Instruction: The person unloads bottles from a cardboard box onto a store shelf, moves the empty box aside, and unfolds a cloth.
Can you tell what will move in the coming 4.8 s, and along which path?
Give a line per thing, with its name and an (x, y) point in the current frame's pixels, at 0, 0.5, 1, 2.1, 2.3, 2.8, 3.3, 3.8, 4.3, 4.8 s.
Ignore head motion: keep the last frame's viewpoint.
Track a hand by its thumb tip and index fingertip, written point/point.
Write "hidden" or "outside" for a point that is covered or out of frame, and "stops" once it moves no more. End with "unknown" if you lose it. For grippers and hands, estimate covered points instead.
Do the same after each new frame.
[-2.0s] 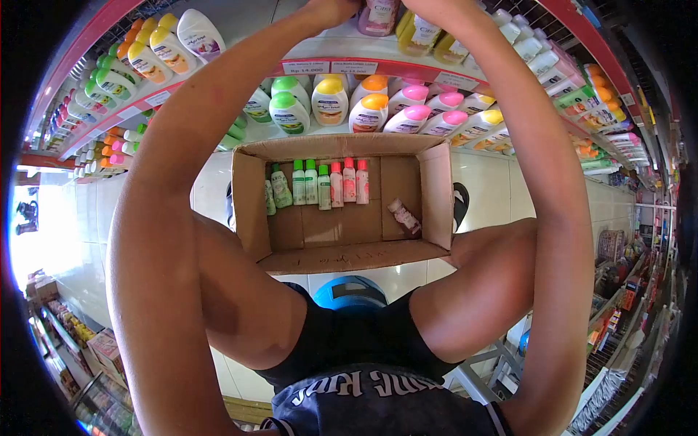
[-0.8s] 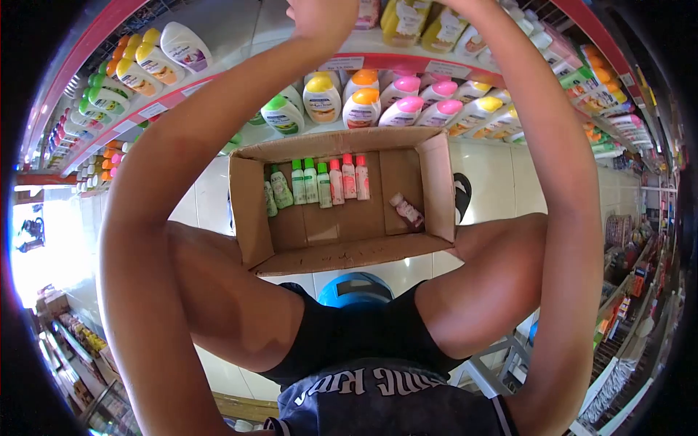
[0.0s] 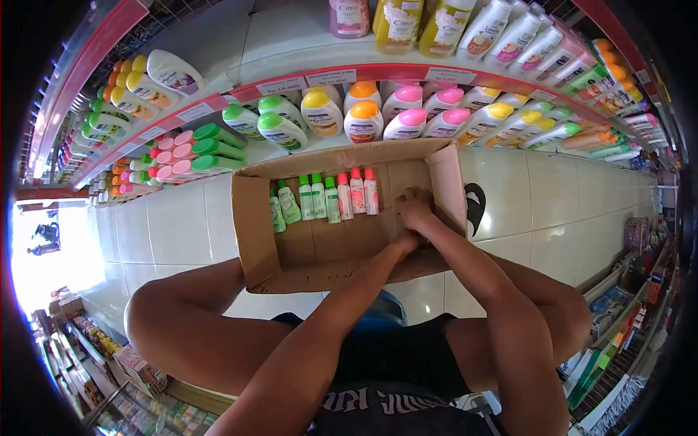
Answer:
mauve Citra bottle with pale cap: (393, 205) (377, 186) (321, 5) (351, 16) (352, 14) (352, 21) stops
left hand: (426, 234)/(421, 226) (390, 189)/(378, 176) (290, 17)/(294, 6) (335, 29)/(331, 16) (324, 25)/(327, 14) (329, 1)/outside outside outside unknown
right hand: (402, 212)/(401, 201) (384, 176)/(380, 166) outside outside outside outside outside outside unknown

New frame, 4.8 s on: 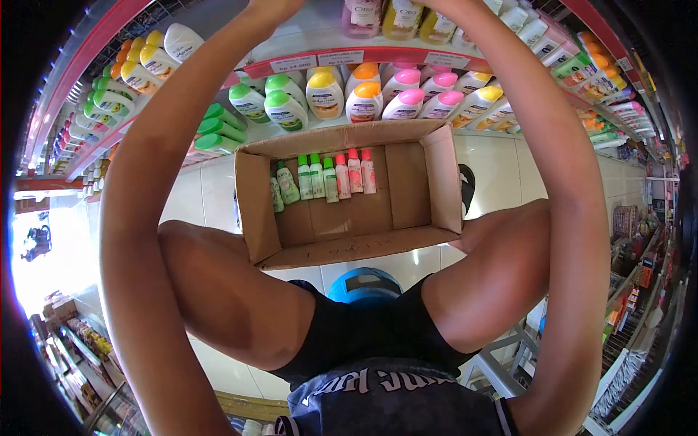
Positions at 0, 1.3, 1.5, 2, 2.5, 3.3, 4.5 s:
slim pink-capped bottle: (369, 172) (380, 200) (361, 168) (274, 31) (281, 3) outside outside
left hand: outside (378, 197)/(376, 186) (367, 172)/(365, 157) (286, 63)/(280, 40) (296, 33)/(276, 2) outside (324, 0)/outside
right hand: outside (372, 192)/(360, 186) (359, 155)/(342, 148) (290, 17)/(272, 2) outside outside outside

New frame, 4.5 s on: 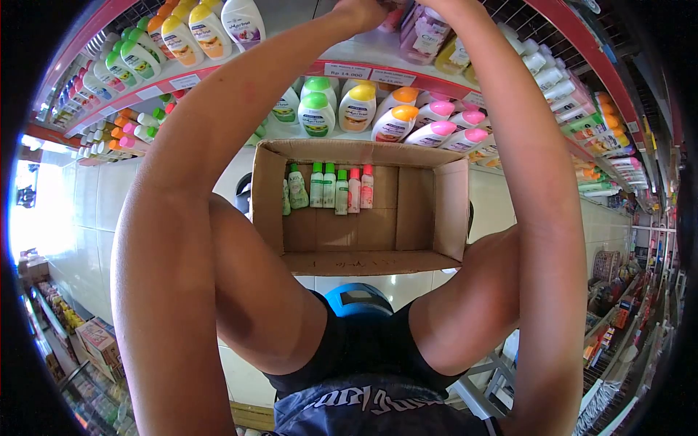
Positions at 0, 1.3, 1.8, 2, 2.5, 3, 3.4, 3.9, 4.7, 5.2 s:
slim pink-capped bottle: (366, 187) (366, 187) (366, 187) (366, 187) (371, 190) (370, 200) (387, 126) (397, 26) outside (393, 16)
left hand: (381, 16)/(381, 10) (379, 11)/(381, 7) (331, 118)/(330, 106) (362, 217)/(367, 213) (377, 214)/(366, 198) (379, 205)/(370, 195) (391, 156)/(386, 121) (415, 71)/(384, 33) (377, 10)/outside (385, 19)/(377, 12)
right hand: outside outside (358, 131)/(352, 119) (382, 182)/(376, 171) (361, 187)/(364, 178) (362, 181)/(359, 176) (389, 89)/(377, 82) (416, 7)/(415, 2) outside outside

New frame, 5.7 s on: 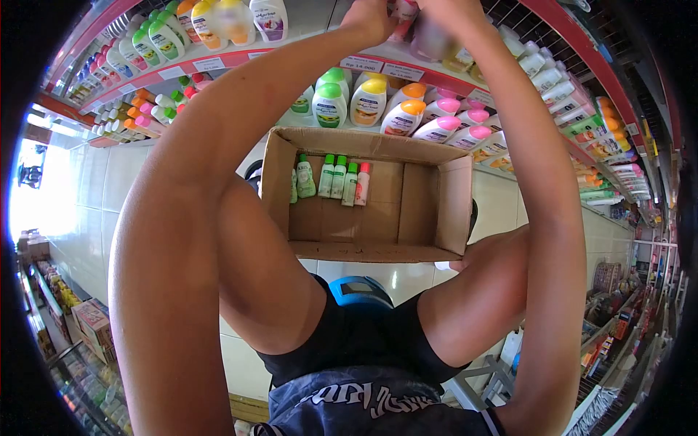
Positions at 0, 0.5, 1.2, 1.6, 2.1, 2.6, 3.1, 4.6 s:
slim pink-capped bottle: (402, 19) (404, 17) (408, 17) (408, 17) (408, 36) stops
slim pink-capped bottle: (362, 184) (362, 184) (362, 184) (362, 184) (362, 184) (370, 195) (380, 207) (411, 20)
left hand: (392, 14)/(387, 6) (390, 9)/(388, 8) (402, 18)/(396, 12) (402, 19)/(394, 13) (356, 175)/(336, 175) (374, 209)/(366, 195) (382, 205)/(375, 191) (411, 27)/(399, 9)
right hand: outside outside outside outside (388, 136)/(396, 133) (362, 181)/(366, 172) (371, 180)/(373, 182) (418, 3)/outside

